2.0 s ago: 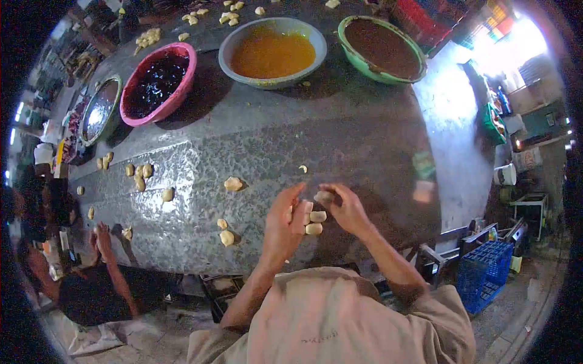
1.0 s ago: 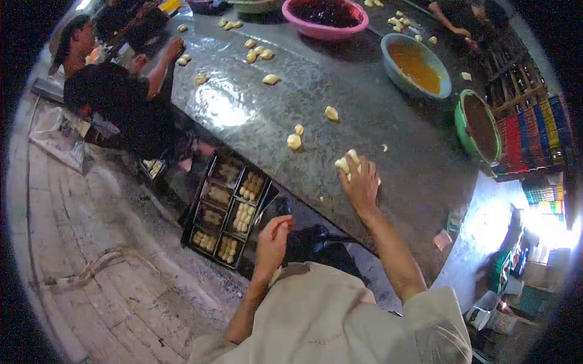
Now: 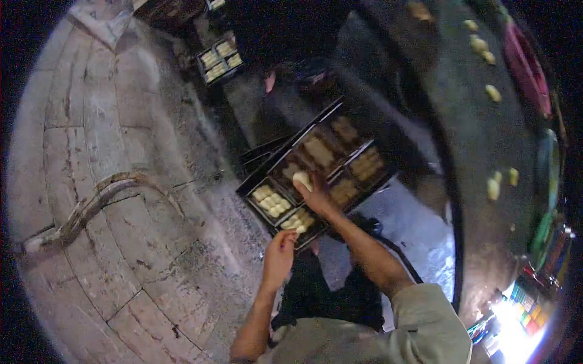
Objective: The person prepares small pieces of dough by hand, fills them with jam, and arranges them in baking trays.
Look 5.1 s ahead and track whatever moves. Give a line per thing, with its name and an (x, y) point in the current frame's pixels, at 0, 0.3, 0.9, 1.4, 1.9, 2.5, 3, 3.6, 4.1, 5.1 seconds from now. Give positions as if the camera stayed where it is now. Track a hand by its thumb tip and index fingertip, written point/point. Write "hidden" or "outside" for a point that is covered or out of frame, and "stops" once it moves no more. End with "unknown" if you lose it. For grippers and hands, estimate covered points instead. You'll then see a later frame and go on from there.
pale dough piece: (493, 188) (493, 188) (493, 188) (493, 191) (502, 227) (497, 269) (532, 250) (551, 182) (506, 208) (503, 261)
left hand: (291, 237)/(295, 233) (282, 242)/(286, 239) (438, 190)/(438, 183) (497, 187)/(495, 180) (510, 193)/(513, 182) (530, 217)/(537, 211) (543, 262)/(551, 244) (550, 211)/(546, 208) (519, 209)/(513, 214) (515, 254)/(506, 265)
right hand: (295, 184)/(306, 171) (302, 192)/(312, 168) (480, 254)/(481, 246) (507, 205)/(505, 204) (512, 236)/(509, 226) (505, 277)/(503, 268) (537, 253)/(536, 245) (556, 188)/(554, 184) (520, 231)/(523, 216) (518, 267)/(522, 260)

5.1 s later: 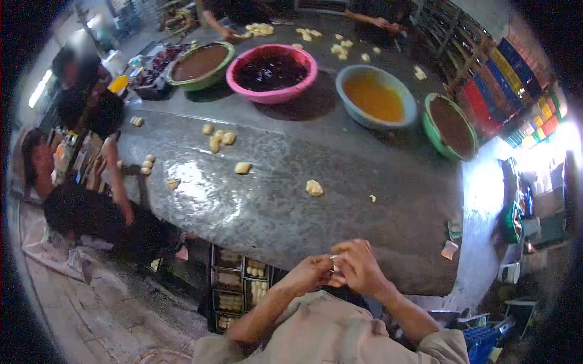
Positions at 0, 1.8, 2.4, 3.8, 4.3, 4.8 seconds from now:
pale dough piece: (334, 264) (349, 218) stops
pale dough piece: (314, 187) hidden (434, 153) (289, 266) (324, 269) (353, 236)
left hand: (332, 255)/(341, 263) (335, 243)/(336, 234) (408, 210)/(401, 187) (281, 284)/(283, 278) (324, 265)/(334, 272) (358, 231)/(357, 233)
right hand: (341, 262)/(336, 255) (323, 245)/(317, 236) (442, 151)/(438, 149) (292, 274)/(288, 269) (330, 272)/(323, 263) (358, 230)/(353, 229)

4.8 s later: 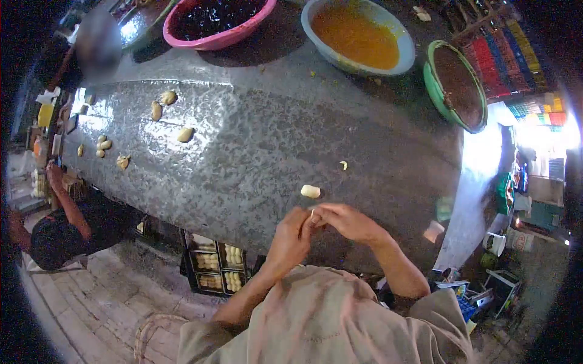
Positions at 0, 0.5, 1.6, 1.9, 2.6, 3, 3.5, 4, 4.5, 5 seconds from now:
pale dough piece: (313, 215) (224, 186) stops
pale dough piece: (185, 135) (185, 135) (185, 135) (188, 133) (305, 162) (287, 184) (296, 177) (306, 169) (262, 225) (173, 281)
left hand: (314, 219)/(315, 219) (259, 199)/(258, 184) (173, 282)/(174, 275) (176, 282)/(178, 275) (223, 265)/(229, 257) (215, 268)/(222, 260) (202, 279)/(207, 273) (189, 271)/(193, 262) (228, 242)/(229, 228) (166, 291)/(166, 274)
right hand: (315, 216)/(311, 211) (311, 196)/(316, 171) (177, 164)/(174, 140) (186, 141)/(182, 129) (304, 161)/(304, 153) (272, 200)/(278, 181) (283, 177)/(288, 161) (299, 175)/(302, 163) (260, 229)/(259, 218) (169, 294)/(163, 286)

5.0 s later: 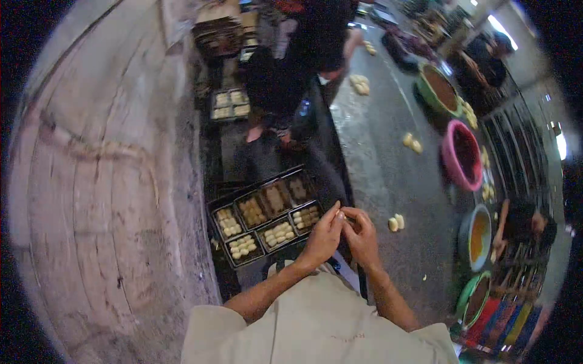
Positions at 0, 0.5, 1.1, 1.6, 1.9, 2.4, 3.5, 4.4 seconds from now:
pale dough piece: (343, 217) (318, 205) (393, 262) (432, 292) (483, 254) (475, 243) (386, 248) (409, 232)
left hand: (341, 215)/(339, 205) (308, 206)/(309, 196) (399, 246)/(404, 230) (439, 300)/(450, 280) (440, 286)/(441, 275) (453, 253)/(450, 254) (389, 241)/(388, 246) (416, 231)/(415, 227)
right hand: (344, 221)/(346, 211) (324, 206)/(323, 202) (382, 251)/(377, 244) (433, 293)/(432, 285) (484, 254)/(483, 251) (479, 245)/(477, 241) (394, 257)/(395, 250) (415, 234)/(411, 233)

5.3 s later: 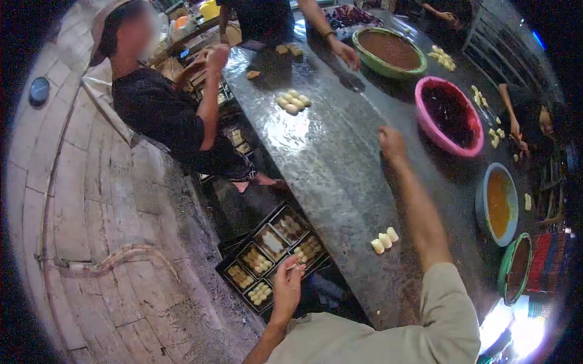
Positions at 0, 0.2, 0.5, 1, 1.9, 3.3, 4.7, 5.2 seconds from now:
pale dough piece: (383, 134) (387, 172) (409, 212) (438, 285) (474, 270) (355, 300) (456, 279) (370, 231)
left hand: (299, 266)/(298, 256) (286, 257)/(291, 252) (365, 255)/(366, 243) (458, 294)/(466, 271) (440, 272)/(439, 271) (358, 305)/(362, 313) (278, 285)/(284, 278) (329, 310)/(334, 305)
right hand: (377, 137)/(376, 133) (395, 168)/(388, 166) (356, 258)/(354, 242) (450, 285)/(447, 280) (487, 271)/(484, 267) (360, 319)/(361, 314) (420, 313)/(443, 313) (374, 306)/(380, 293)

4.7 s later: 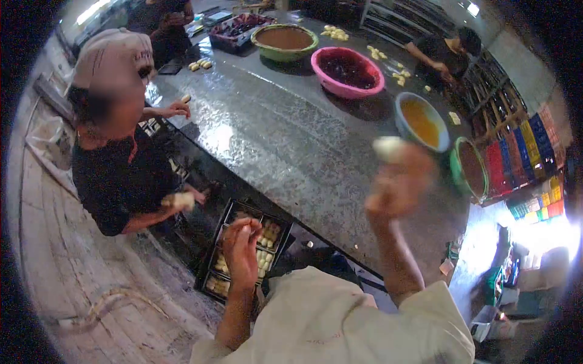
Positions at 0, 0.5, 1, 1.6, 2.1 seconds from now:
pale dough piece: (388, 148) (311, 178) stops
left hand: (246, 230)/(248, 223) (305, 249)/(308, 244) (317, 262)/(322, 266) (325, 272)/(326, 269) (327, 272)/(329, 271)
right hand: (367, 168)/(381, 149) (348, 238)/(346, 225) (376, 243)/(373, 233) stops

